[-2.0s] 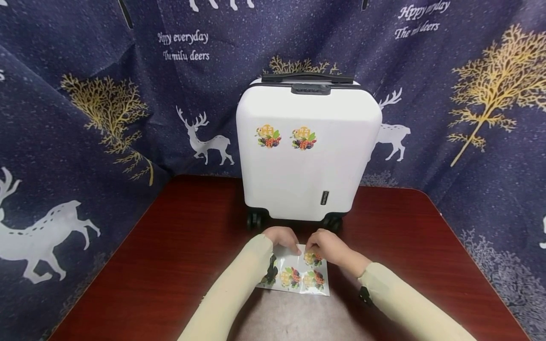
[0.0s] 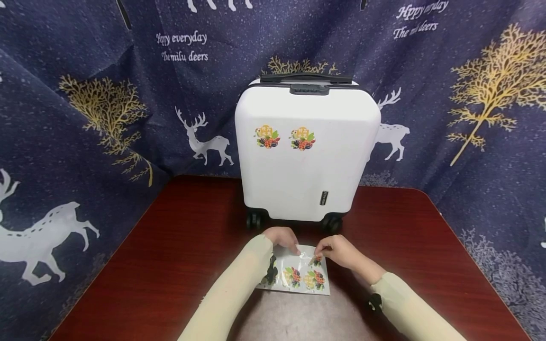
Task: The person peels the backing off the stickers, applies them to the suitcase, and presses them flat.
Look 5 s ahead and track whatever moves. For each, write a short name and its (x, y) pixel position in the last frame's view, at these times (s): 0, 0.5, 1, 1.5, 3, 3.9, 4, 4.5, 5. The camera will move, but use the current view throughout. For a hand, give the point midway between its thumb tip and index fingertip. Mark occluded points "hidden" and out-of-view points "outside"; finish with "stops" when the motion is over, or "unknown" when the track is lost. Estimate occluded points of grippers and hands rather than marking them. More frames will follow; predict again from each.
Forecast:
fruit design sticker: (317, 260) (319, 260) (321, 260) (326, 259) (339, 221) (343, 194) (344, 189) (347, 178) (348, 169)
right hand: (316, 256) (320, 257) (323, 257) (329, 254) (347, 213) (350, 188) (353, 184) (357, 172) (360, 162)

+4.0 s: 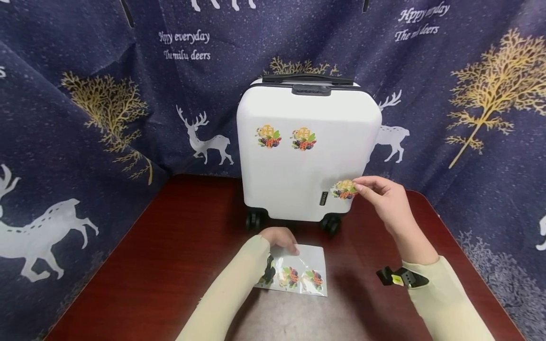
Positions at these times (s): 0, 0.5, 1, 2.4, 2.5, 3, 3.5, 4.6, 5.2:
fruit design sticker: (345, 189) (347, 178) (349, 169) (345, 151) (345, 149) (343, 146) stops
right hand: (353, 184) (358, 173) (361, 163) (354, 140) (353, 140) (352, 137) stops

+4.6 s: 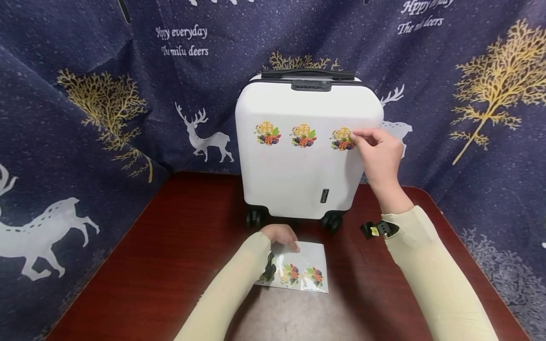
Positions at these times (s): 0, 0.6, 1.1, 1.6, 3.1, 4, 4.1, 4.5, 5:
right hand: (352, 131) (353, 133) (353, 131) (355, 128) (358, 142) (354, 173) (354, 177) (351, 191) (343, 209)

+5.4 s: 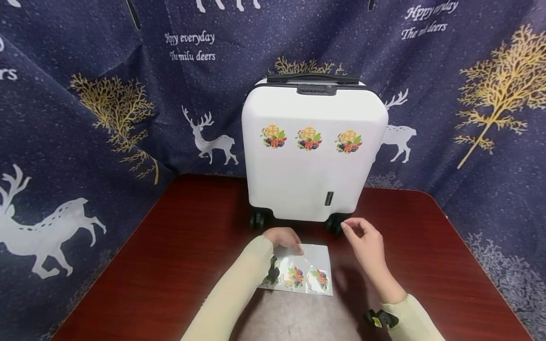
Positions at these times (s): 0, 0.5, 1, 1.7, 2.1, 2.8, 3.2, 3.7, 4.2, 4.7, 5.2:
white sticker backing sheet: (296, 268) (297, 267) (298, 265) (300, 263) (307, 270) (305, 290) (307, 286) (310, 272) (308, 273) (304, 271) (302, 264)
left hand: (301, 252) (301, 252) (302, 251) (302, 250) (301, 250) (307, 251) (298, 251) (287, 246) (279, 255) (271, 259) (271, 251)
right hand: (343, 224) (338, 244) (334, 266) (335, 276) (339, 258) (317, 253) (311, 257) (328, 265) (331, 262) (328, 257) (329, 252)

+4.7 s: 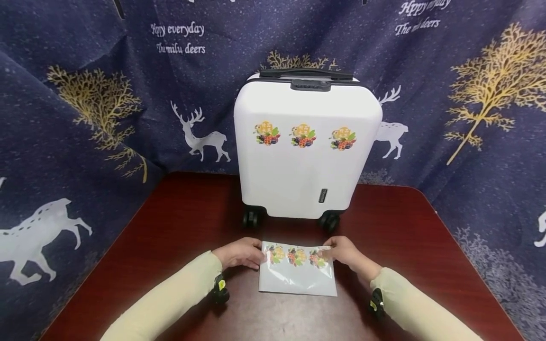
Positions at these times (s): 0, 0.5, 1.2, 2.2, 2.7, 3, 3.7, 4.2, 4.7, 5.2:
left hand: (265, 258) (265, 249) (261, 249) (262, 250) (262, 250) (262, 248) (261, 247) stops
right hand: (321, 254) (322, 249) (301, 246) (269, 242) stops

